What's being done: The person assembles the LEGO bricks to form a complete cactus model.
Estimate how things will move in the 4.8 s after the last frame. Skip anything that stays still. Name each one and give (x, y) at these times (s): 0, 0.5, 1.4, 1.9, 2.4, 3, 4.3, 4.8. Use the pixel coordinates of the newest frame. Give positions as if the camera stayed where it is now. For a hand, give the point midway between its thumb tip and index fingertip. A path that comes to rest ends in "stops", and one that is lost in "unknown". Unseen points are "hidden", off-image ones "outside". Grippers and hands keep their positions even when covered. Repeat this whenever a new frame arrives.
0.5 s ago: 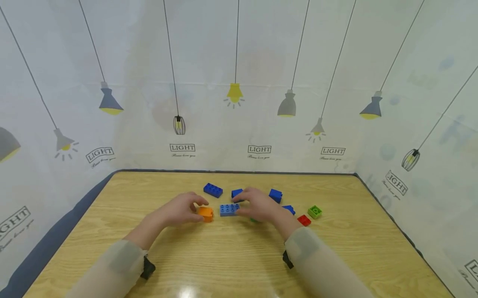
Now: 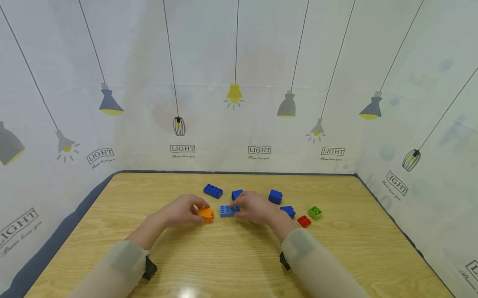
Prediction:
orange square brick: (206, 214) (207, 216) (214, 213) (228, 215) (234, 215) (238, 216) (242, 221) (240, 221)
light blue long brick: (229, 211) (230, 213) (245, 210) (261, 212) (266, 212) (271, 215) (259, 222) (258, 222)
left hand: (210, 212) (212, 213) (217, 212) (230, 214) (238, 214) (243, 214) (249, 218) (248, 219)
right hand: (233, 209) (233, 213) (249, 210) (264, 212) (269, 213) (272, 213) (261, 221) (259, 221)

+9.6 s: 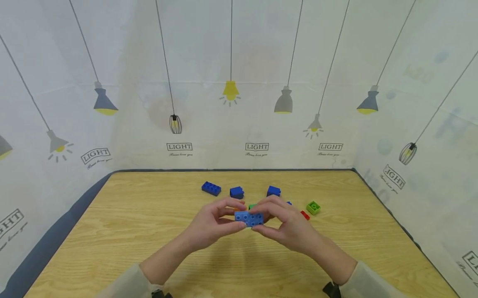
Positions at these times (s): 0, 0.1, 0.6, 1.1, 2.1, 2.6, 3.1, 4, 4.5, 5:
light blue long brick: (249, 219) (249, 219) (248, 219) (249, 219) (248, 227) (248, 233) (248, 233) (248, 233) (249, 234) (248, 230)
left hand: (246, 212) (245, 212) (245, 213) (244, 215) (244, 223) (243, 228) (243, 229) (243, 230) (243, 230) (243, 226)
right hand: (252, 218) (252, 218) (252, 218) (253, 218) (250, 224) (248, 228) (249, 229) (248, 229) (269, 219) (294, 203)

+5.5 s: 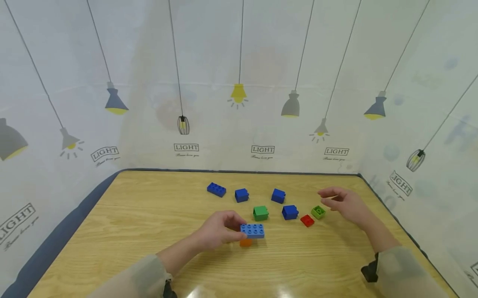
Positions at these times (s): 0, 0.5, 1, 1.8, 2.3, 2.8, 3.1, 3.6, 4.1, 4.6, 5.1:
lime green square brick: (318, 212) (318, 212) (318, 212) (317, 203) (301, 200) (290, 201) (283, 205) (268, 212) (259, 217) (250, 226) (247, 226)
right hand: (315, 194) (318, 203) (314, 209) (312, 202) (295, 197) (286, 198) (279, 203) (265, 210) (257, 214) (250, 221) (247, 221)

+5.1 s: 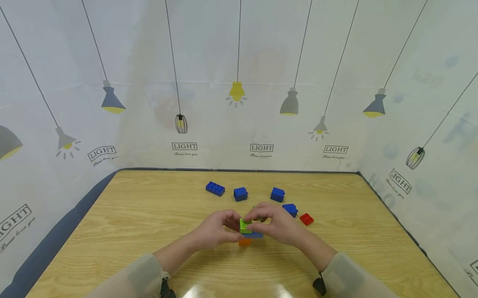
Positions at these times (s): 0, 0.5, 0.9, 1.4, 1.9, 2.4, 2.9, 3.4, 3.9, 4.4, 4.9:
left hand: (245, 227) (244, 228) (245, 228) (244, 228) (245, 225) (244, 226) (243, 227) (243, 225) (220, 198) (216, 185) (220, 186)
right hand: (245, 220) (245, 221) (245, 221) (246, 221) (245, 221) (245, 221) (257, 222) (257, 226) stops

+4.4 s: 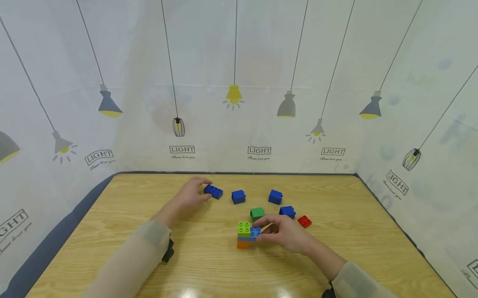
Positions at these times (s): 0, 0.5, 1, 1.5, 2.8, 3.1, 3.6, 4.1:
dark blue long brick: (213, 192) (213, 192) (207, 195) (204, 198) (220, 210) (223, 214) (229, 221) (234, 224)
left hand: (214, 187) (218, 189) (212, 192) (210, 195) (228, 209) (232, 212) (239, 219) (243, 220)

